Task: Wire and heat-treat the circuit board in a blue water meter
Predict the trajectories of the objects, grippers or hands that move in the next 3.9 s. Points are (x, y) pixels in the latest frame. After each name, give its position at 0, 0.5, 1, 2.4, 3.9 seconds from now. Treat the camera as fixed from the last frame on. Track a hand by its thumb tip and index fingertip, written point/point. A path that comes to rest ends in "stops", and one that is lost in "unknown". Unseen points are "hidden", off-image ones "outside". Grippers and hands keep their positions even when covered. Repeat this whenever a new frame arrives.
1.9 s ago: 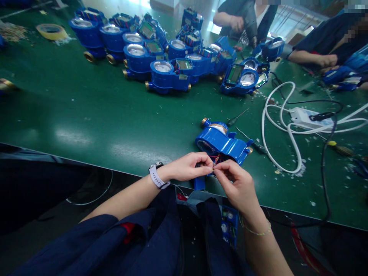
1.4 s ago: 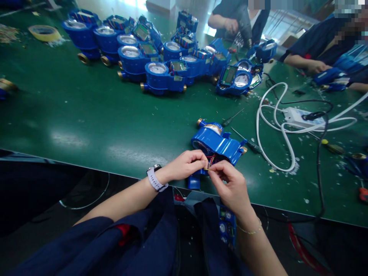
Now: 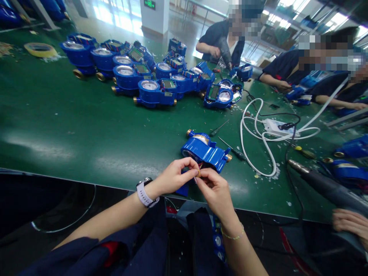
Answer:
blue plastic circuit board module: (183, 189) (183, 189) (183, 189) (183, 189) (196, 191)
left hand: (199, 171)/(197, 174) (194, 167)/(193, 162) (199, 176)/(198, 179) (200, 175)/(198, 179) (196, 185)/(198, 180)
right hand: (196, 177)/(195, 179) (196, 174)/(192, 172) (207, 168)/(205, 169) (204, 176)/(201, 177) (202, 184)/(196, 182)

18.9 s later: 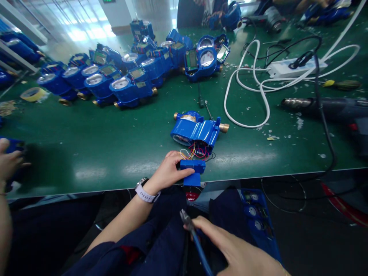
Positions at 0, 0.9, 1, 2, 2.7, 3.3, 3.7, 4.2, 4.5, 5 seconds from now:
blue plastic circuit board module: (193, 170) (197, 172) (198, 172) (200, 171) (201, 173) (197, 172) stops
blue-handled cutting pliers: (192, 232) (241, 178) (233, 176) (221, 172) (224, 173) (222, 176) (222, 176) (224, 176) (221, 175) (233, 175)
left hand: (193, 170)/(192, 164) (201, 170)/(197, 163) (202, 171)/(197, 163) (201, 170)/(197, 165) (203, 171)/(199, 165) (200, 172)/(197, 161) stops
right hand: outside/(184, 227) (237, 191)/(232, 169) (232, 185)/(231, 164) (222, 174)/(220, 159) (221, 173)/(217, 161) (221, 178)/(218, 164) (220, 177)/(214, 167) (224, 176)/(220, 164) (224, 176)/(216, 166) (230, 175)/(222, 166)

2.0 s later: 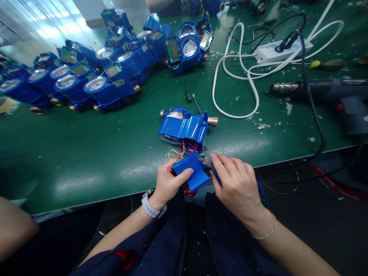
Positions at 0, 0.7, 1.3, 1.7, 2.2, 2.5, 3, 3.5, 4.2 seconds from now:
blue-handled cutting pliers: (213, 169) (215, 170) (214, 173) (214, 174) (216, 173) (213, 172) (224, 171) (213, 171) (213, 171)
right hand: (214, 170)/(211, 156) (213, 170)/(208, 158) (213, 176)/(209, 162) (212, 175)/(206, 165) (216, 174)/(211, 161) (216, 173)/(208, 163) (221, 172)/(213, 163) (214, 173)/(208, 162) (213, 173)/(208, 162)

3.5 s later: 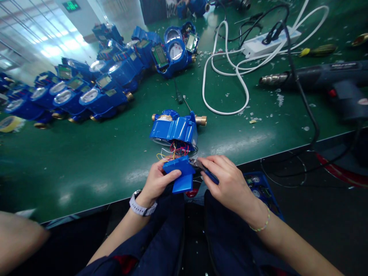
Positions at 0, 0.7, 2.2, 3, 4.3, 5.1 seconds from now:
blue plastic circuit board module: (181, 172) (180, 172) (179, 173) (180, 173) (169, 171) (171, 170)
blue-handled cutting pliers: (204, 169) (203, 169) (201, 164) (228, 167) (190, 162) (192, 166)
left hand: (181, 171)/(180, 158) (180, 171)/(180, 158) (179, 172)/(181, 159) (182, 171)/(182, 160) (173, 170)/(173, 164) (174, 169)/(172, 166)
right hand: (204, 170)/(198, 160) (203, 170)/(198, 160) (201, 163)/(198, 156) (220, 170)/(214, 163) (193, 158)/(191, 159) (191, 167)/(190, 162)

